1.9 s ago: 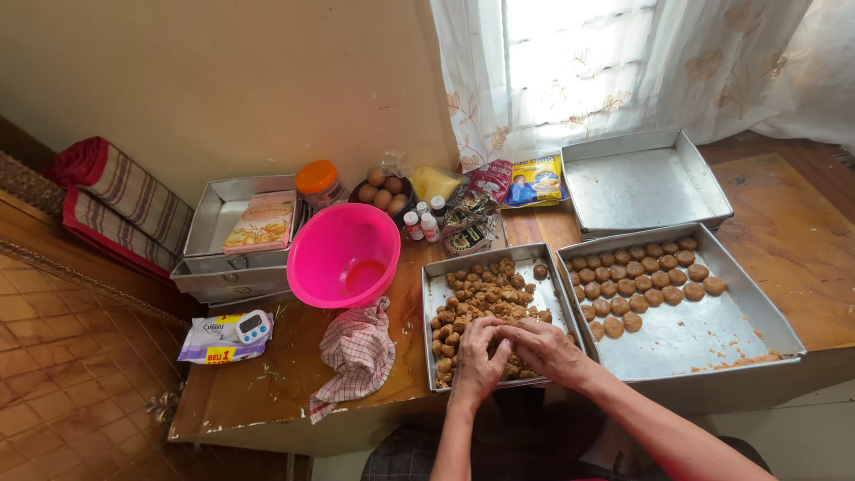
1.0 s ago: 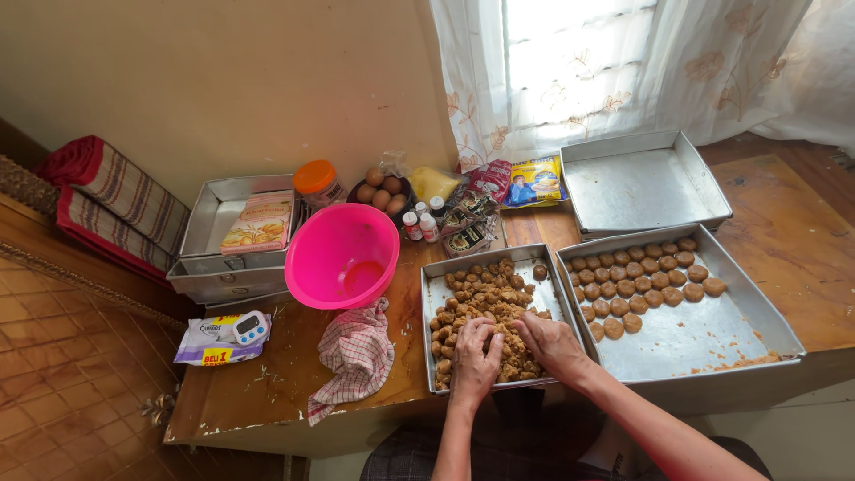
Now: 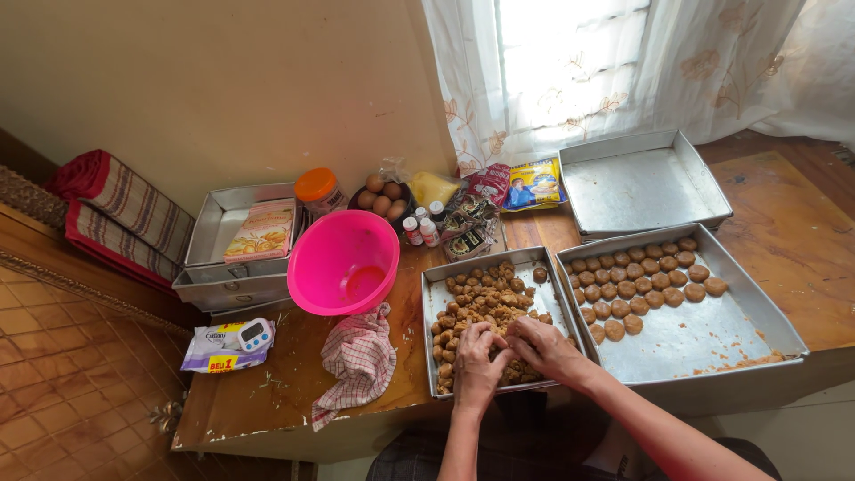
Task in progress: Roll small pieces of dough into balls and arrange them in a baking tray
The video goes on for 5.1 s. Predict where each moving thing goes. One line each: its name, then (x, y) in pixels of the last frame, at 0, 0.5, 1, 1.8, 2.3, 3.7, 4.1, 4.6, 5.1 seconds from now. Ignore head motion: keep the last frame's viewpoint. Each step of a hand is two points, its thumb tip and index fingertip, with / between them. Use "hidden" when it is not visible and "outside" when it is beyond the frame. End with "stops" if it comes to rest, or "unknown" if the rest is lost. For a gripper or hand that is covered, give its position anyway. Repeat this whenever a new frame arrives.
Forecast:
right hand: (509, 340)/(512, 340) (515, 323)/(523, 328) (519, 327)/(531, 336) (523, 318)/(532, 332) (523, 322)/(534, 329) (521, 320)/(517, 302) (526, 317)/(534, 330) (524, 318)/(536, 337) (523, 317)/(526, 323)

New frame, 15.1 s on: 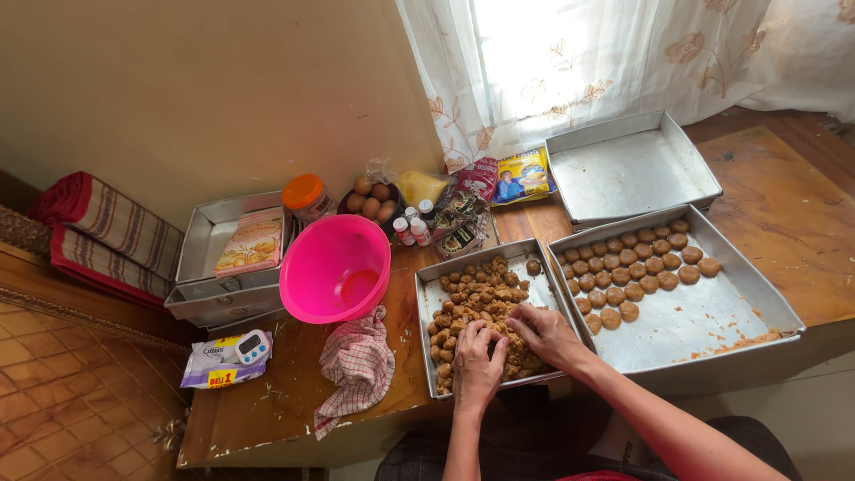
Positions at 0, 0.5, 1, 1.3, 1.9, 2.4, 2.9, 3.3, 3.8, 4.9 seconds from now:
left hand: (505, 339)/(499, 345) (505, 340)/(499, 344) (504, 339)/(499, 344) (505, 339)/(499, 343) (510, 346)/(499, 336) (519, 347)/(503, 326) (512, 343)/(506, 318) (504, 339)/(498, 314) (505, 335)/(499, 321) (501, 334)/(500, 325)
right hand: (508, 323)/(513, 324) (517, 310)/(508, 303) (513, 320)/(507, 311) (513, 318)/(503, 306) (501, 341)/(498, 339) (508, 335)/(504, 330) (509, 338)/(502, 322) (511, 339)/(501, 312) (506, 340)/(499, 314) (502, 344)/(501, 325)

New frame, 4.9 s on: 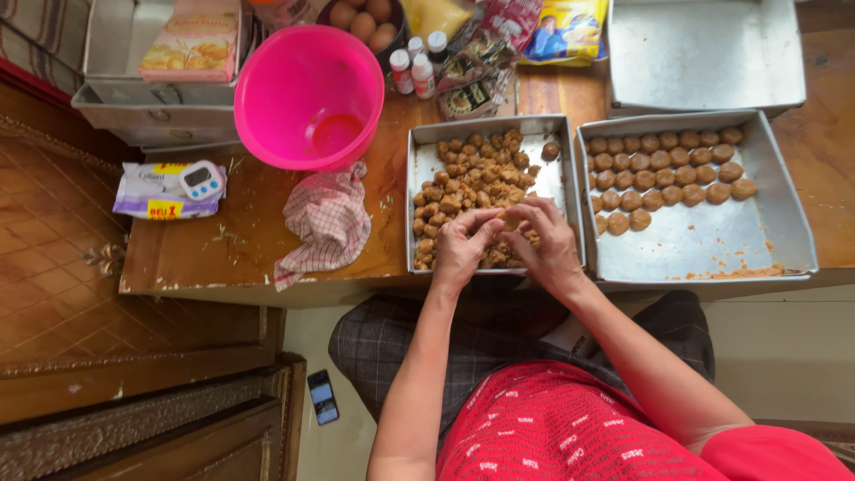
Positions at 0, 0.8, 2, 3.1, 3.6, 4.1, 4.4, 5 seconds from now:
small round piece of brown dough: (508, 218) (598, 185) (673, 226) stops
right hand: (503, 230)/(508, 210) (592, 196)/(605, 176) (510, 239)/(502, 210) (523, 221)/(527, 220) (522, 213)/(527, 216) (534, 214)/(525, 192) (514, 218)/(532, 227) (524, 218)/(521, 202)

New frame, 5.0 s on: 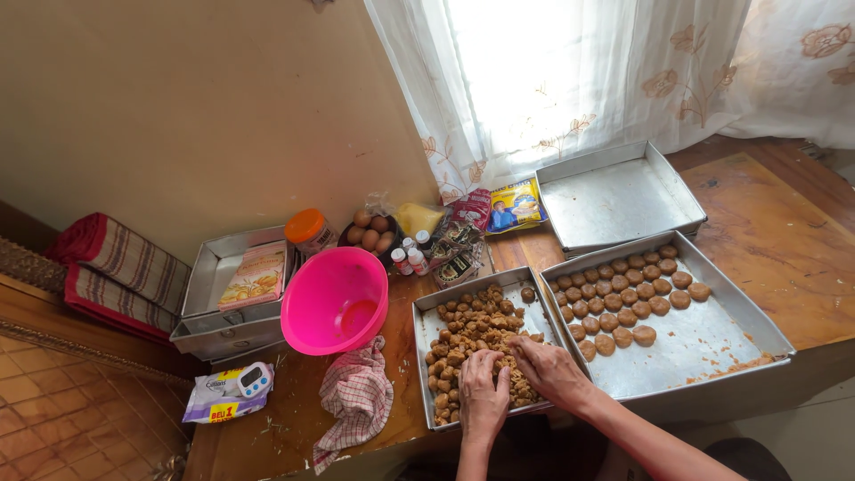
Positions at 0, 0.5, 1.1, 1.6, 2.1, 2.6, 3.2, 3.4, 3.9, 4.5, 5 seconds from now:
right hand: (513, 356)/(508, 343) (511, 355)/(509, 340) (512, 354)/(507, 344) (515, 357)/(499, 338) (503, 370)/(504, 360) (511, 356)/(518, 358) (514, 349)/(528, 355) (509, 353)/(509, 349) (523, 341)/(511, 327) (515, 344)/(510, 341) (512, 346)/(513, 352)

